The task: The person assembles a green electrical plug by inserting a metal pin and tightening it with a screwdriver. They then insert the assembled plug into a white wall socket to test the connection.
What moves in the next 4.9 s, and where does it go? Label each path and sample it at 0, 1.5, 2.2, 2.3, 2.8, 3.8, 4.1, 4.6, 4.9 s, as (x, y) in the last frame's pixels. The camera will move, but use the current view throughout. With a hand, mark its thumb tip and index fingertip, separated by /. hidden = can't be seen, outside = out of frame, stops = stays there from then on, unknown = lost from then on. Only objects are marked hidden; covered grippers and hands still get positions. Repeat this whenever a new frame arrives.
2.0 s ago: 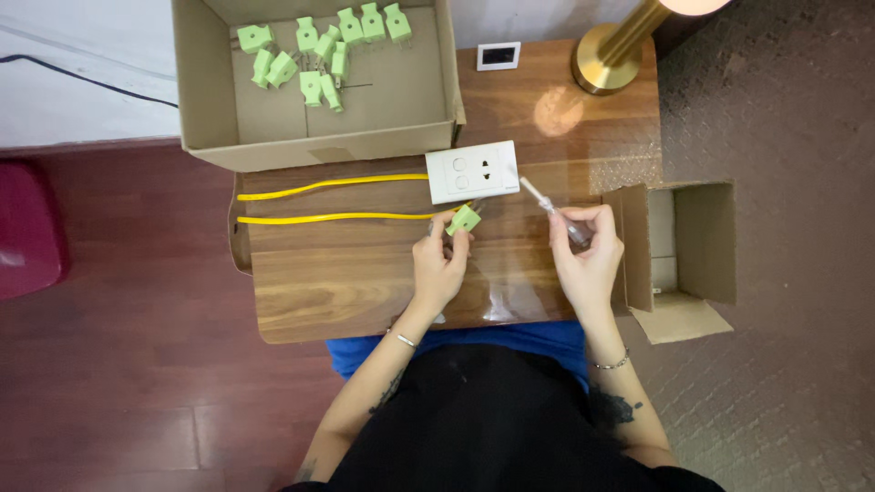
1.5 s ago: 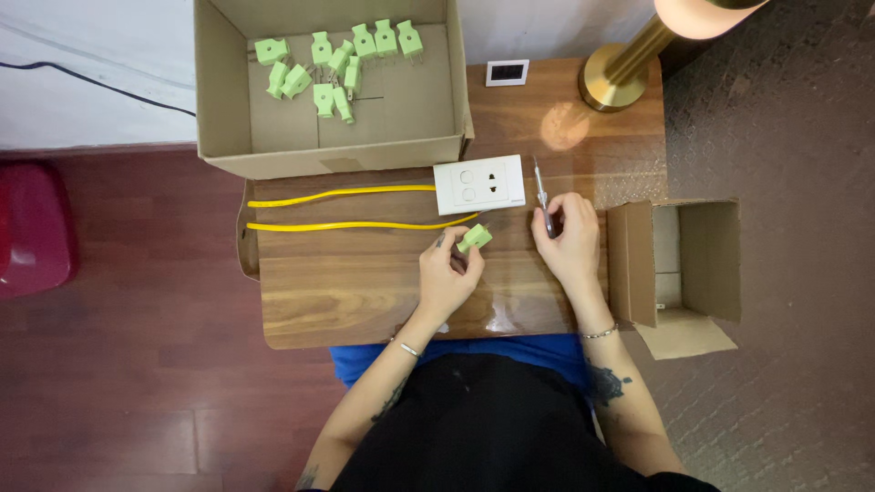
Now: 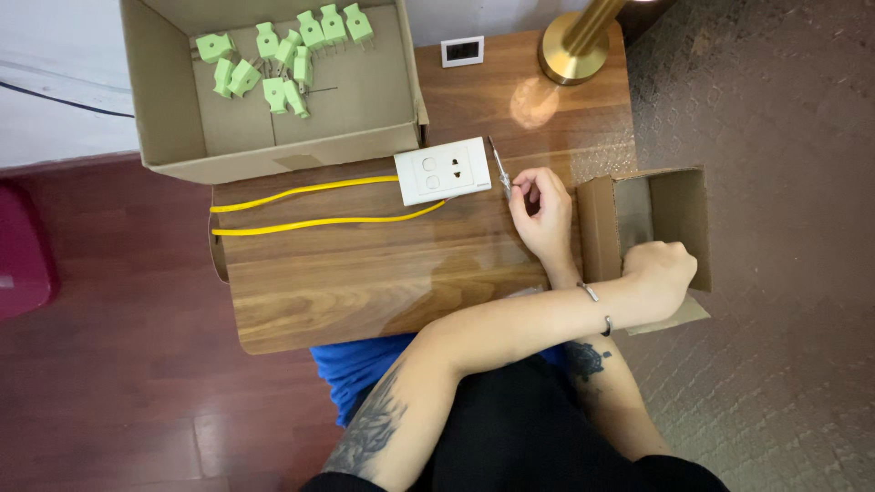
green electrical plug: (301, 66) hidden (321, 60) (337, 80) (414, 224) (452, 229) stops
clear-handled screwdriver: (505, 178) (505, 178) (505, 178) (505, 178) (505, 178) (505, 178) (505, 183) (511, 188) (528, 201)
left hand: (666, 277)/(667, 285) (292, 65)/(297, 51) (312, 70)/(303, 38) (334, 98)/(337, 50) (417, 240)/(425, 211) (460, 240)/(445, 223) stops
right hand: (514, 189)/(516, 184) (518, 188)/(513, 188) (517, 190)/(512, 191) (517, 190)/(512, 190) (510, 191)/(510, 186) (507, 196)/(508, 188) (504, 204)/(519, 201) (509, 203)/(525, 207) (517, 200)/(532, 198)

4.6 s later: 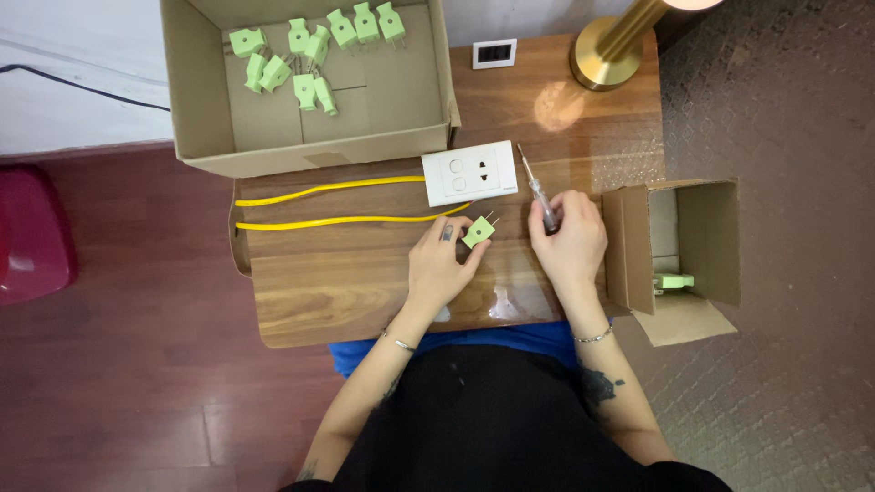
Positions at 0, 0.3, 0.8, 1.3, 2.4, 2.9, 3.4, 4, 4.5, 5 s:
clear-handled screwdriver: (539, 193) (558, 207) (517, 216) (505, 217) (494, 228) (495, 239) (500, 229) (495, 239) (486, 224) (491, 227)
right hand: (536, 208)/(553, 213) (549, 206)/(565, 205) (509, 218)/(517, 213) (499, 219)/(507, 210) (480, 230)/(486, 223) (502, 232)/(479, 240) (485, 238)/(497, 221) (476, 254)/(487, 229) (493, 231)/(470, 212) (508, 227)/(484, 221)

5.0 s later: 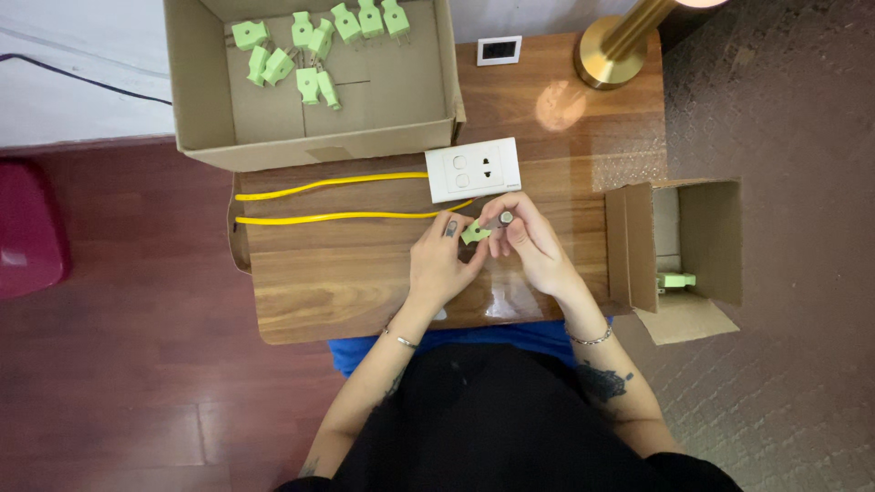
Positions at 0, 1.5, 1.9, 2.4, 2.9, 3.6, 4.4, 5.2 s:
clear-handled screwdriver: (498, 221) (491, 225) (486, 232) (492, 239) (491, 221) (493, 226) (486, 230) (495, 226)
right hand: (515, 222)/(490, 216) (476, 253)/(481, 207) (476, 244)/(473, 227) (471, 253)/(486, 226) (505, 224)/(477, 198) (492, 228)/(478, 217) (480, 237)/(476, 222) (486, 232)/(482, 216)

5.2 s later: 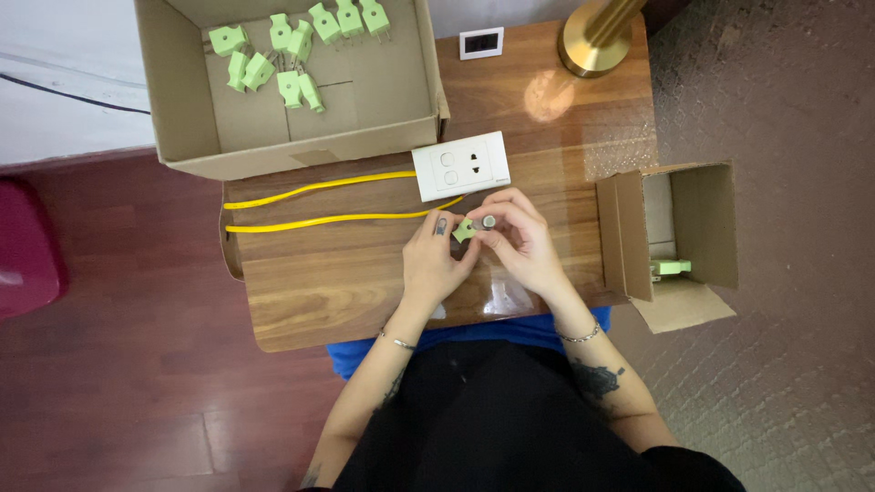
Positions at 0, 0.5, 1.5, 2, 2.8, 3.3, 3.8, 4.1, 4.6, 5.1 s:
clear-handled screwdriver: (484, 223) (562, 205) (552, 177) stops
green plug cover: hidden hidden hidden hidden hidden hidden (471, 243) (470, 242) (481, 228) (486, 215)
left hand: (476, 242)/(463, 225) (476, 239)/(462, 227) (477, 238)/(463, 224) (476, 241)/(463, 223) (473, 254)/(466, 234) (469, 260)/(464, 233) (469, 258)/(465, 235) stops
right hand: (476, 230)/(471, 214) (547, 208)/(554, 194) (533, 209)/(523, 202) (508, 214)/(497, 206) (503, 218)/(493, 209) (481, 250)/(481, 226) (478, 253)/(478, 231) (478, 253)/(477, 231) (488, 240)/(486, 215) (500, 220)/(493, 210)

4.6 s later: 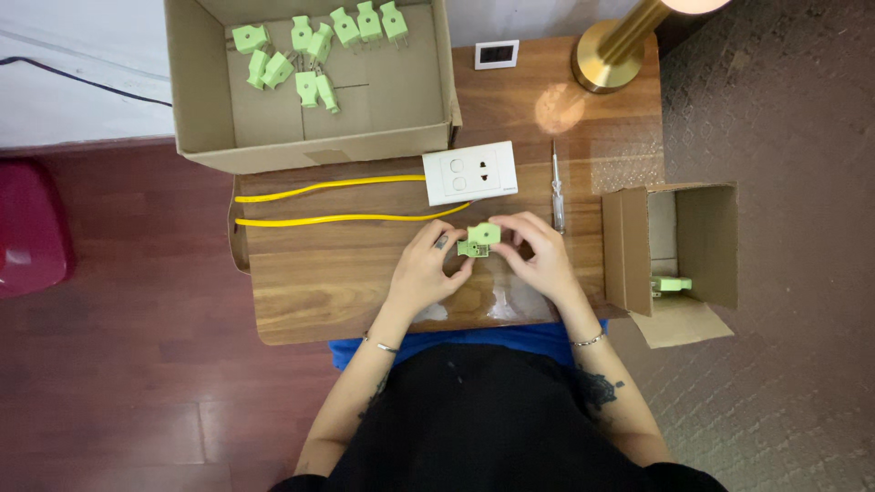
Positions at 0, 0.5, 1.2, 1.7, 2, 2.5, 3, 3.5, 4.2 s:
green plug cover: (484, 234) (491, 221) (487, 222) (489, 220) (502, 214) stops
right hand: (491, 246)/(490, 221) (504, 227)/(497, 216) (501, 228)/(489, 218) (500, 226)/(491, 217) (510, 225)/(504, 216) (502, 236)/(497, 233) (498, 236)/(495, 236) (498, 235)/(496, 237) (508, 233)/(506, 233)

